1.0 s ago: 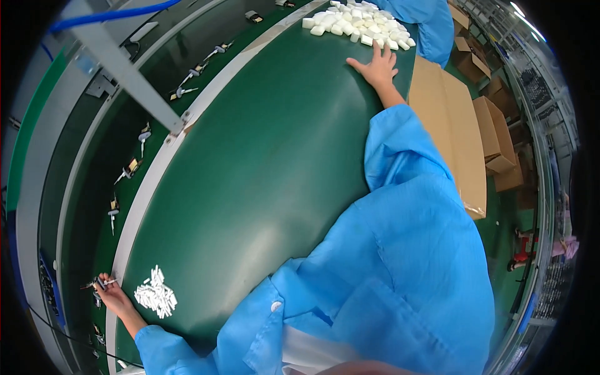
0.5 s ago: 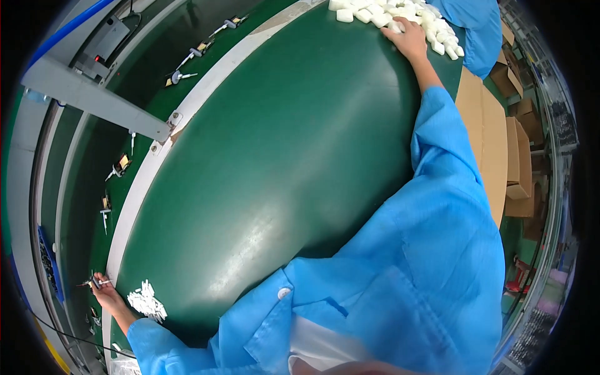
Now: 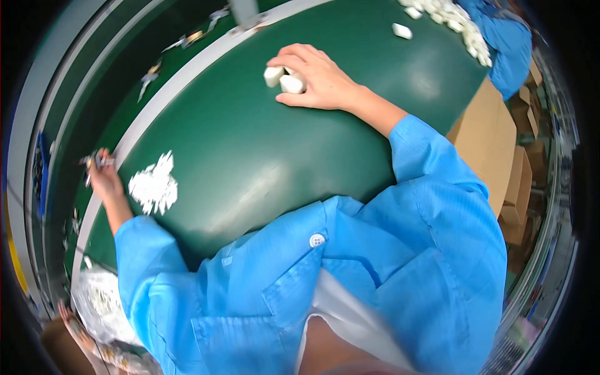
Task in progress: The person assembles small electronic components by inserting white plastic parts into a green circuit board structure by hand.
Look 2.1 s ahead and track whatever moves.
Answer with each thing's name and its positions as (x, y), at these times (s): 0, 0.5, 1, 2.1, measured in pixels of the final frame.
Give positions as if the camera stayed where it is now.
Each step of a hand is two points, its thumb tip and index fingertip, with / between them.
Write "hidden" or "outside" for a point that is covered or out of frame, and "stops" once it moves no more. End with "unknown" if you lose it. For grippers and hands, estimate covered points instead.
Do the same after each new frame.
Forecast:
circuit board assembly with gray cap and white stem: (97, 161) (107, 149) (101, 117) (114, 122)
handful of white foam cylinders: (285, 79) (154, 127) stops
white foam cylinder: hidden (194, 118) (135, 107) (125, 99)
left hand: (91, 160)/(98, 152) (98, 152)/(103, 145) (93, 124)/(101, 113) (121, 118)/(114, 113)
right hand: (285, 96)/(275, 65) (202, 126)/(194, 89) (139, 113)/(132, 95) (124, 86)/(126, 93)

